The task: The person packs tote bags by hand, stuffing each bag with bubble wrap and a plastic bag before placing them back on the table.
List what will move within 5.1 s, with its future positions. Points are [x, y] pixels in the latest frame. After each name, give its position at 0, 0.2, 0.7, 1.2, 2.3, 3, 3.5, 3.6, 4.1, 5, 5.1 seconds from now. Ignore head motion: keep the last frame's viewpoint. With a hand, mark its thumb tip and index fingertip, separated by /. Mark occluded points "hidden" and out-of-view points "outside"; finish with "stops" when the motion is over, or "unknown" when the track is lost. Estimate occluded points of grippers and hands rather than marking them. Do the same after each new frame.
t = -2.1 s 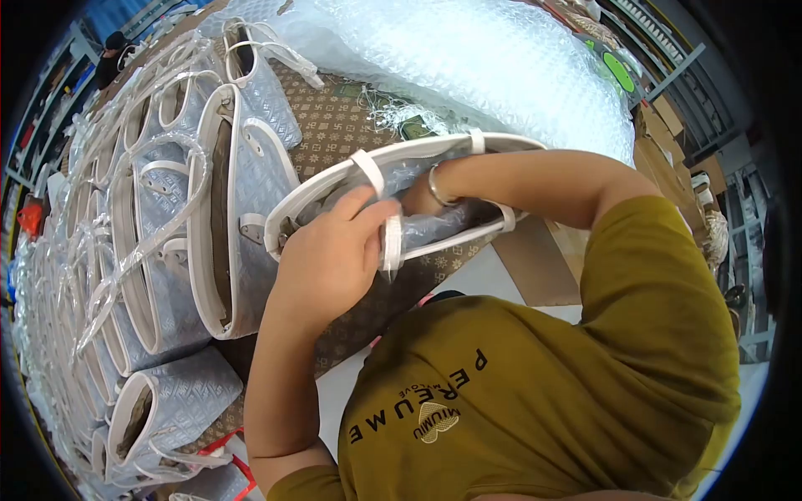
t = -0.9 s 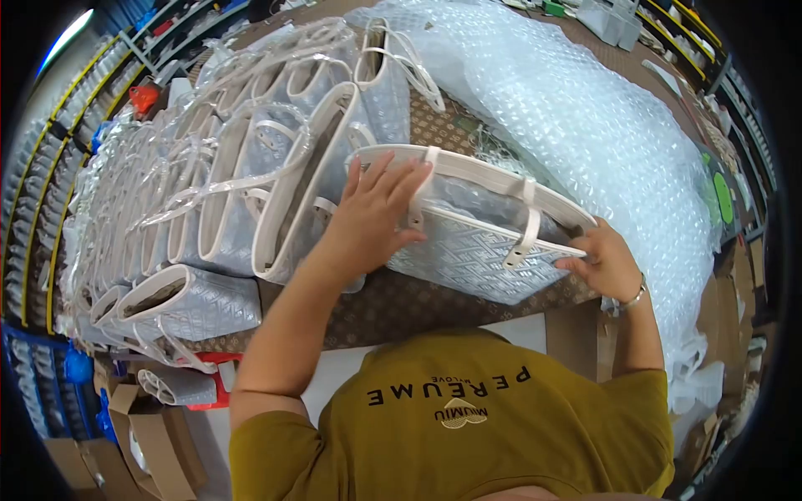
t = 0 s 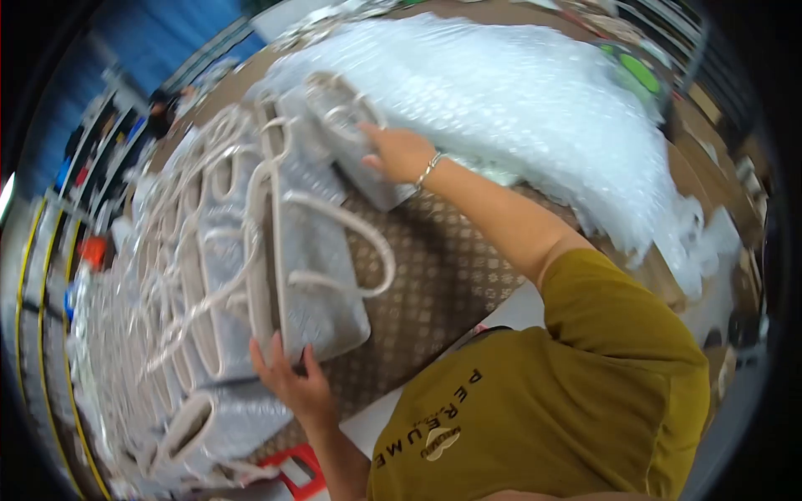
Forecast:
clear bubble wrap sheet: [482, 100] [482, 100] [532, 77] [528, 135] [533, 219] [469, 242] [487, 244] [481, 246] [473, 247] [545, 286] [541, 283]
left hand: [305, 352]/[275, 338] [313, 359]/[289, 350] [427, 143]/[431, 134] [496, 117]/[472, 76] [534, 229]/[502, 163] [460, 264]/[466, 229] [446, 208]/[413, 189] [443, 215]/[410, 194] [429, 220]/[412, 220] [421, 239]/[386, 212] [420, 239]/[386, 213]
right hand: [379, 150]/[376, 123] [478, 93]/[481, 68] [591, 100]/[584, 83] [596, 217]/[591, 209] [437, 242]/[429, 216] [500, 308]/[486, 312] [535, 355]/[526, 349] [540, 367]/[527, 365] [504, 321]/[497, 317] [642, 343]/[638, 307] [657, 348]/[648, 305]

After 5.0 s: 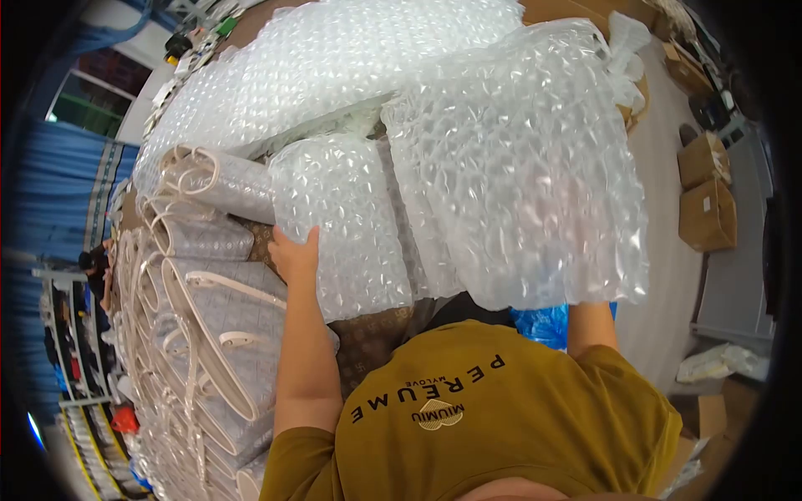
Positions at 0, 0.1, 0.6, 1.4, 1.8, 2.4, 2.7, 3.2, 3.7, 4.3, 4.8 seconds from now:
silver tote bag with cream trim: [226, 336] [226, 336] [226, 336] [226, 336] [226, 336] [226, 336] [226, 336] [226, 336] [226, 336] [282, 307] [282, 301]
clear bubble wrap sheet: [445, 194] [436, 194] [290, 207] [314, 223] [317, 229] [367, 210] [363, 219] [347, 237] [336, 297] [319, 98] [245, 203]
left hand: [316, 230]/[274, 228] [315, 231]/[274, 230] [289, 237]/[279, 218] [288, 267]/[291, 235] [306, 242]/[316, 225] [289, 245]/[277, 233] [327, 227]/[322, 212] [372, 276]/[343, 224] [316, 338]/[268, 295] [374, 317]/[353, 310] [287, 283]/[281, 267]
right hand: [600, 180]/[568, 146] [620, 175]/[578, 138] [371, 291]/[335, 253] [416, 289]/[376, 240] [332, 205]/[359, 161] [445, 138]/[462, 107] [369, 202]/[389, 167] [394, 219]/[352, 176] [438, 273]/[392, 226] outside [177, 114]/[182, 129]

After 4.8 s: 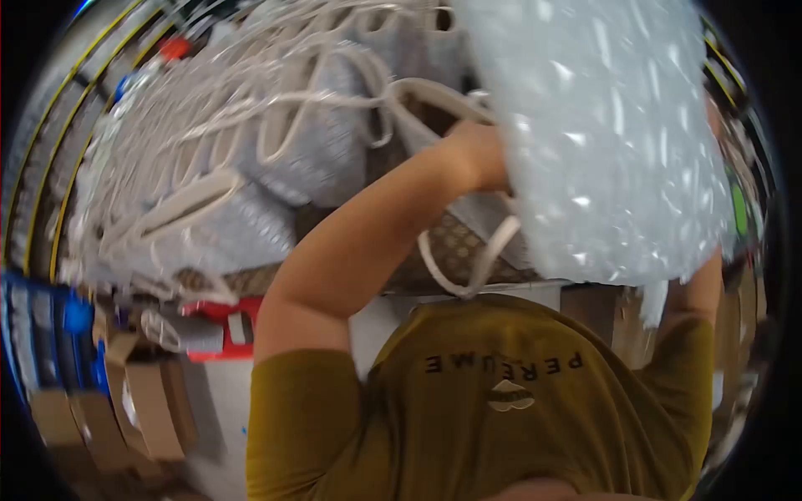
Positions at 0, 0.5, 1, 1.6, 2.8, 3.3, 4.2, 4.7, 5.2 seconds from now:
silver tote bag with cream trim: [451, 163] [492, 198] [504, 177] hidden [523, 193] [523, 193] [511, 195] [503, 190] [492, 200]
clear bubble wrap sheet: [595, 138] [522, 104] [582, 109] [510, 131] [497, 111] [478, 160] [537, 192] [525, 178] [493, 146]
left hand: [511, 174]/[515, 163] [459, 161]/[468, 143] [500, 144]/[495, 124] [460, 206]/[480, 172] [389, 77]/[393, 54] [454, 124]/[481, 88] [467, 177]/[496, 161] [465, 168]/[485, 157] [455, 212]/[467, 201]
right hand: [662, 93]/[637, 82] [593, 96]/[591, 81] [654, 74]/[649, 75] [578, 130]/[570, 118] [587, 162]/[561, 126] [547, 202]/[536, 194] [582, 243]/[563, 196] [602, 244]/[602, 224] [555, 138]/[549, 137]

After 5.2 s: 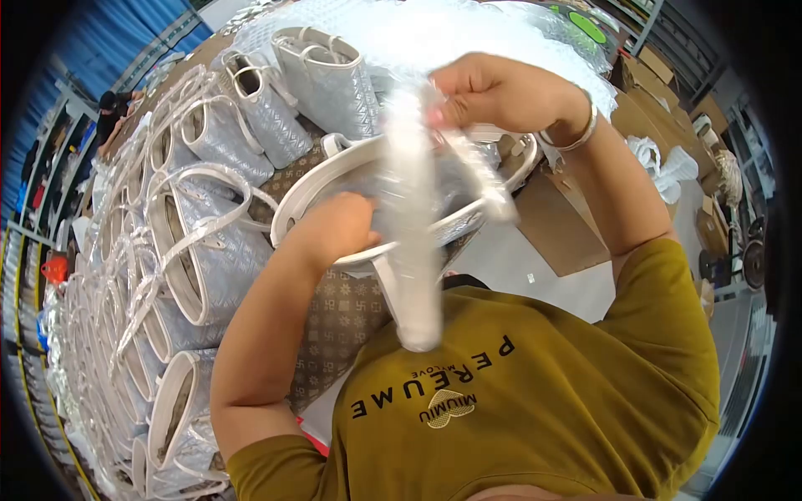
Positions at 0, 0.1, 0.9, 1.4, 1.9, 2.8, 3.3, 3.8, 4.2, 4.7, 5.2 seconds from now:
silver tote bag with cream trim: [403, 203] [402, 201] [382, 178] [361, 176] [345, 171] [401, 218] [379, 183] [386, 204] [370, 207] [380, 200] [381, 182]
clear bubble wrap sheet: [445, 188] [445, 188] [445, 188] [445, 188] [445, 188] [408, 207] [387, 173] [368, 200] stops
left hand: [382, 237]/[383, 219] [374, 240]/[372, 220] [359, 217]/[355, 169] [349, 196]/[348, 163] [329, 216]/[330, 220] [340, 223]/[342, 222] [351, 225]/[351, 194] [350, 243]/[341, 199] [344, 222]/[336, 211] [308, 208]/[306, 196] [334, 237]/[324, 193]
right hand: [421, 111]/[413, 114] [421, 153]/[414, 167] [410, 189]/[411, 189] [363, 200]/[357, 206] [365, 176]/[370, 180] [376, 133]/[390, 166] [375, 108]/[332, 106] [401, 223]/[399, 225] [367, 219]/[367, 212] [347, 205]/[348, 205] [423, 170]/[419, 154]

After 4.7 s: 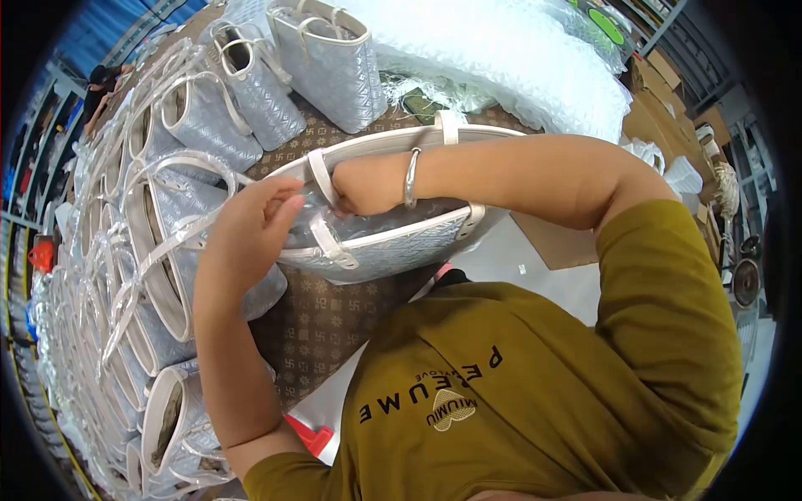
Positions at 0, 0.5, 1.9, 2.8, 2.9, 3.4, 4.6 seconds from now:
silver tote bag with cream trim: [388, 209] [394, 199] [414, 156] [310, 106] [291, 96] [261, 51] [261, 51]
silver tote bag with cream trim: [258, 88] [258, 88] [252, 71] hidden [30, 220] [273, 217] [367, 161]
clear bubble wrap sheet: [370, 223] [370, 223] [420, 144] [304, 67] [274, 56] hidden hidden
left hand: [303, 217]/[301, 200] [335, 255]/[323, 201] [257, 71]/[239, 64] unknown
right hand: [347, 209]/[348, 206] [440, 178]/[436, 157] [539, 194]/[498, 154] [363, 92]/[349, 96] [330, 81]/[324, 86] [378, 93]/[331, 44] [446, 185]/[415, 101]

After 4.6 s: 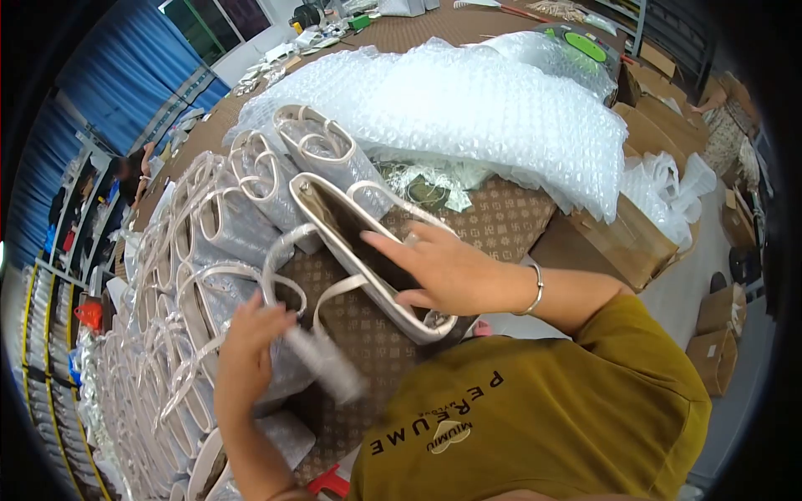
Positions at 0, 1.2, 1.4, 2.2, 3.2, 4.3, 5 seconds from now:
silver tote bag with cream trim: [373, 263] [390, 302] stops
clear bubble wrap sheet: [457, 113] [447, 93] [429, 96] [509, 134] [547, 132] [531, 133] [512, 131]
left hand: [268, 343]/[291, 326] [314, 172]/[323, 178] [265, 108]/[284, 128] [407, 176]/[412, 166] [507, 83]/[489, 54] [521, 116]/[514, 98] [433, 97]/[405, 99]
right hand: [403, 303]/[370, 242] [427, 104]/[411, 90] [510, 111]/[484, 94] [549, 202]/[536, 185] [528, 166]/[518, 172] [564, 179]/[551, 165] [512, 142]/[518, 121]

